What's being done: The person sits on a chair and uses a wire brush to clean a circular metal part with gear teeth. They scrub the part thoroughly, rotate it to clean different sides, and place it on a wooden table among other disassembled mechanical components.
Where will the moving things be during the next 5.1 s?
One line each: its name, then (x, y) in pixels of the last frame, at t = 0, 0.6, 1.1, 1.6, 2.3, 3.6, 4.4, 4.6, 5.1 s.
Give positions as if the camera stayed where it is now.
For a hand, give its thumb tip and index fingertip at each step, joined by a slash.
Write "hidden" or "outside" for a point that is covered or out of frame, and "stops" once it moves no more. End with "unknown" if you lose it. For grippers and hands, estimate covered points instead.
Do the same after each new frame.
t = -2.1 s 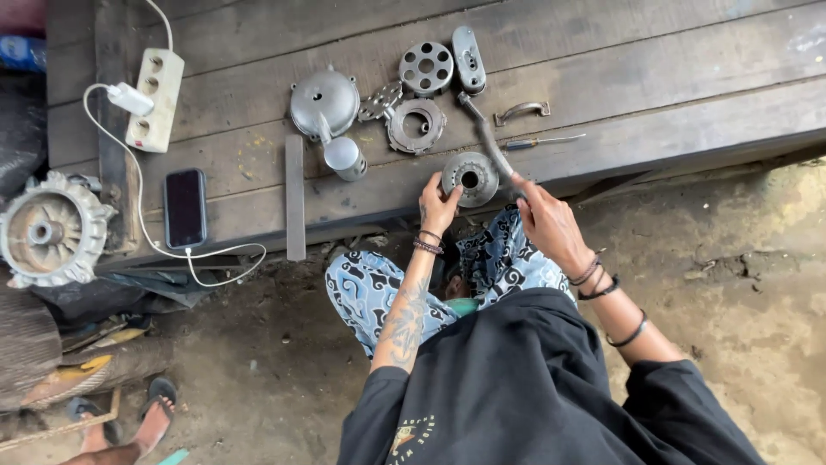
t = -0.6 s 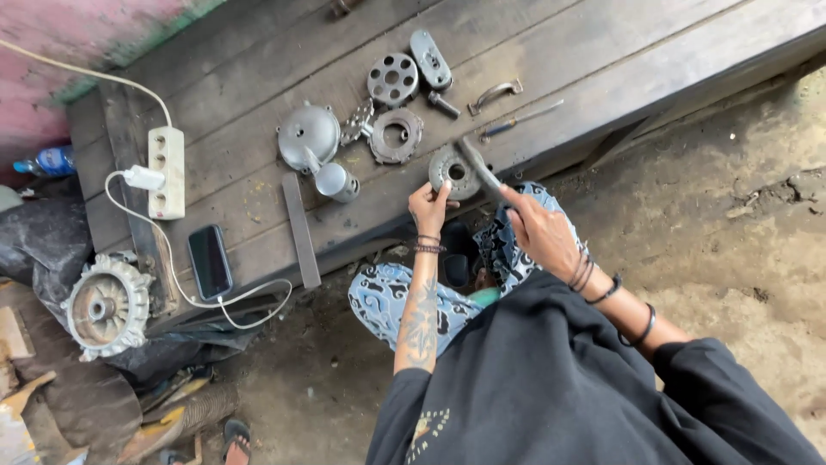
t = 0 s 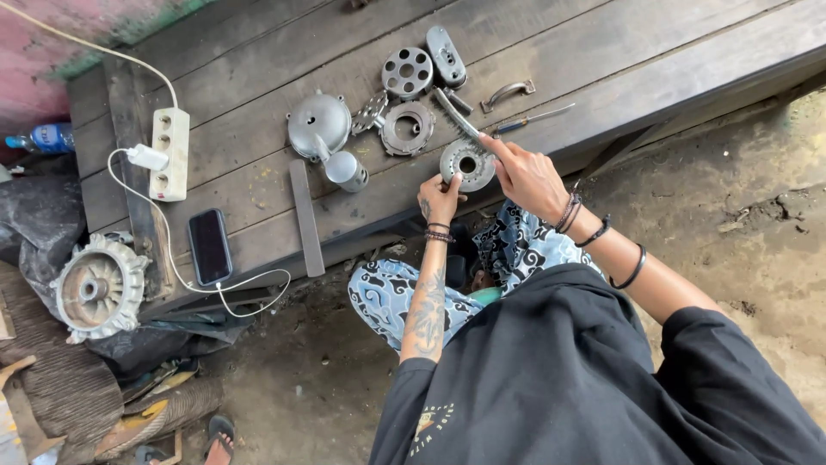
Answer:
wire brush with red handle: (476, 134) (480, 149) (456, 170) (437, 177) (430, 170) (454, 147) (429, 171) (425, 181) (439, 195)
left hand: (462, 176)/(458, 195) (459, 170)/(454, 182) (462, 180)/(469, 187) (427, 198)/(428, 185) (424, 191)/(422, 180) (442, 164)/(438, 157) (442, 186)/(423, 163) (434, 193)/(418, 169) (452, 228)/(435, 199)
right hand: (499, 166)/(484, 145) (503, 172)/(489, 153) (476, 229)/(469, 179) (536, 261)/(532, 222) (539, 259)/(533, 229) (534, 263)/(527, 235) (542, 249)/(528, 219) (606, 221)/(531, 214) (537, 226)/(522, 229)

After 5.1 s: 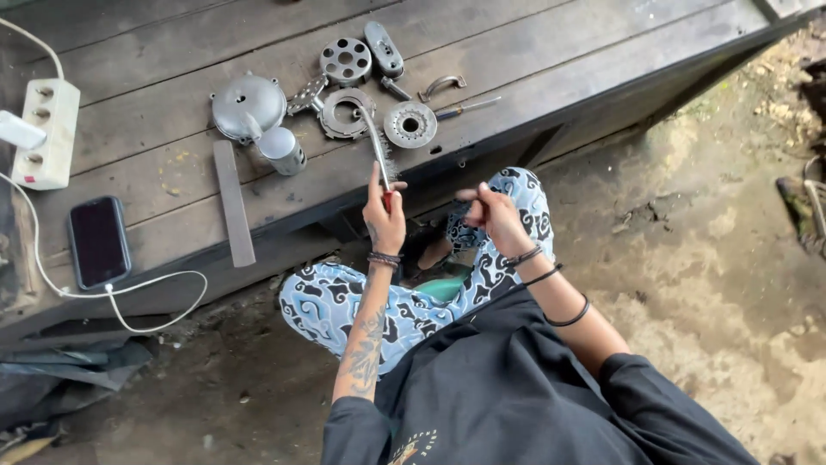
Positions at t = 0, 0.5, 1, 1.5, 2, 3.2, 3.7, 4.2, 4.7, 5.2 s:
wire brush with red handle: (382, 161) (455, 147) (513, 137) (492, 136) (439, 121) (433, 120) (420, 101) (431, 100) (427, 106) (431, 116)
circular metal part with gear teeth: (410, 125) (410, 125) (410, 125) (407, 138) (415, 137) stops
left hand: (396, 197)/(378, 165) (470, 203)/(454, 159) (463, 122)/(452, 108) (392, 124)/(377, 135) (399, 123)/(392, 128) (404, 119)/(400, 124) (400, 118)/(397, 124) (400, 120)/(399, 126) stops
right hand: (478, 189)/(464, 194) (456, 171)/(454, 157) (506, 150)/(511, 140) (492, 141)/(487, 136) (450, 137)/(437, 111) (441, 136)/(430, 108) (430, 122)/(421, 95) (437, 115)/(426, 90) (431, 119)/(424, 94) (435, 133)/(426, 107)

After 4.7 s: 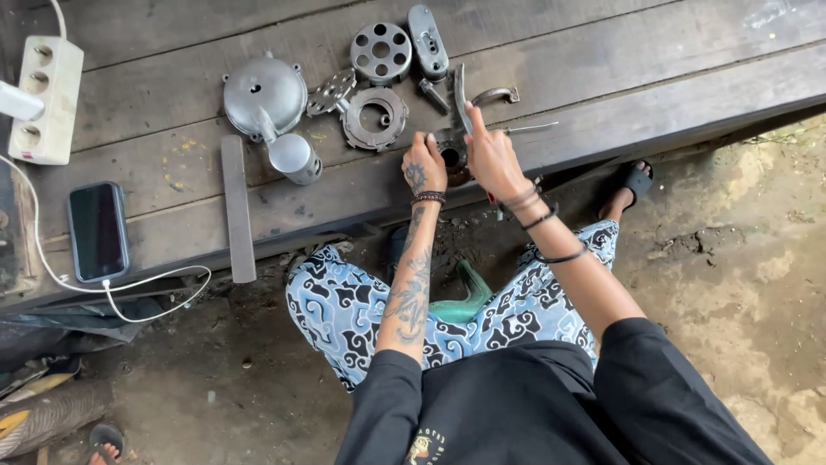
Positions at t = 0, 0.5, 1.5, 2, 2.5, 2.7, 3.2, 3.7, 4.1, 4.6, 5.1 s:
wire brush with red handle: (467, 124) (470, 138) (494, 129) (537, 147) (463, 140) (467, 159) (471, 143) (463, 150) (499, 144) (479, 180) (463, 199)
circular metal part with gear teeth: (450, 158) (449, 152) (448, 153) (435, 160) (438, 157) (437, 157) (437, 157) (434, 159) (434, 169) stops
left hand: (428, 132)/(427, 135) (426, 130)/(426, 134) (420, 150)/(403, 145) (423, 143)/(411, 149) (430, 128)/(422, 138) (429, 128)/(424, 137) (424, 132)/(423, 126) (420, 133)/(418, 129) (409, 152)/(400, 157) (427, 142)/(418, 148) (434, 143)/(427, 145)
right hand: (469, 141)/(465, 109) (471, 158)/(465, 127) (490, 138)/(492, 112) (534, 159)/(536, 134) (468, 159)/(461, 129) (470, 181)/(465, 150) (470, 162)/(465, 133) (467, 167)/(461, 139) (496, 155)/(498, 121) (469, 206)/(474, 174) (469, 222)/(468, 187)

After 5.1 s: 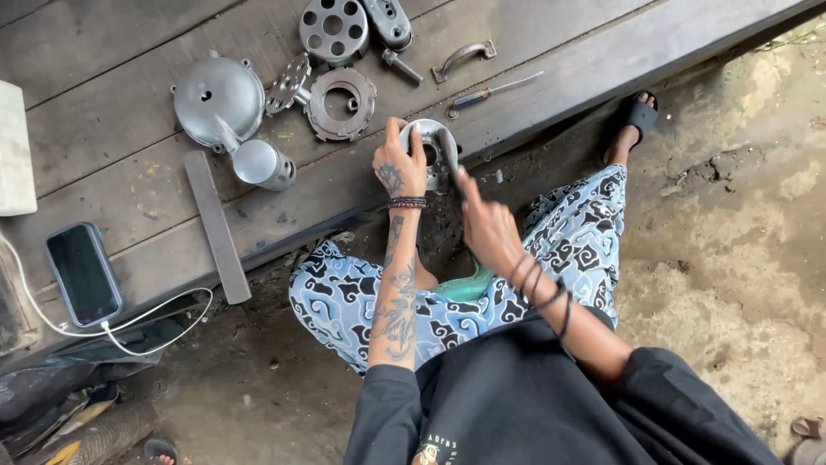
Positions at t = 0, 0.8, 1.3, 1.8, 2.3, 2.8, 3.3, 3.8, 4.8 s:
wire brush with red handle: (458, 181) (468, 172) (470, 160) (467, 123) (469, 166) (471, 131) (473, 127) (471, 164) (477, 141)
right hand: (468, 205)/(462, 167) (465, 183)/(470, 148) (466, 175)/(470, 137) (463, 150)/(469, 114) (464, 181)/(467, 144) (467, 153)/(470, 119) (468, 155)/(475, 119) (468, 175)/(475, 139) (466, 167)/(475, 133)

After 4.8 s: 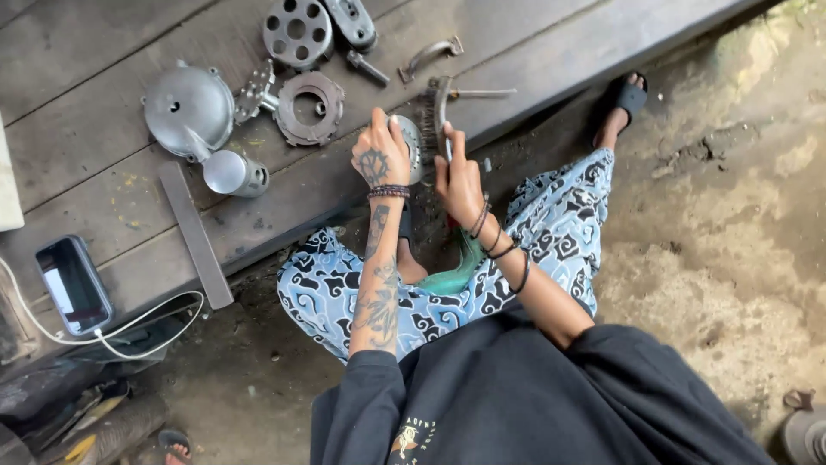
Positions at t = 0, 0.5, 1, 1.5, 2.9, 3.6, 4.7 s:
wire brush with red handle: (444, 142) (444, 144) (443, 140) (440, 145) (420, 130) (420, 117) (425, 177)
circular metal part with gear teeth: (407, 147) (406, 148) (401, 150) (402, 158) (391, 154) stops
small screwdriver: (475, 93) (474, 97) (465, 107) stops
left hand: (393, 123)/(384, 123) (390, 126)/(383, 124) (386, 127)/(379, 125) (390, 137)/(388, 115) (374, 120)/(378, 139) (372, 120)/(377, 133) (370, 119)/(374, 132)
right hand: (435, 168)/(441, 134) (436, 169)/(441, 135) (440, 153)/(440, 119) (444, 157)/(437, 127) (418, 156)/(418, 118) (420, 144)/(420, 104) (425, 184)/(427, 148)

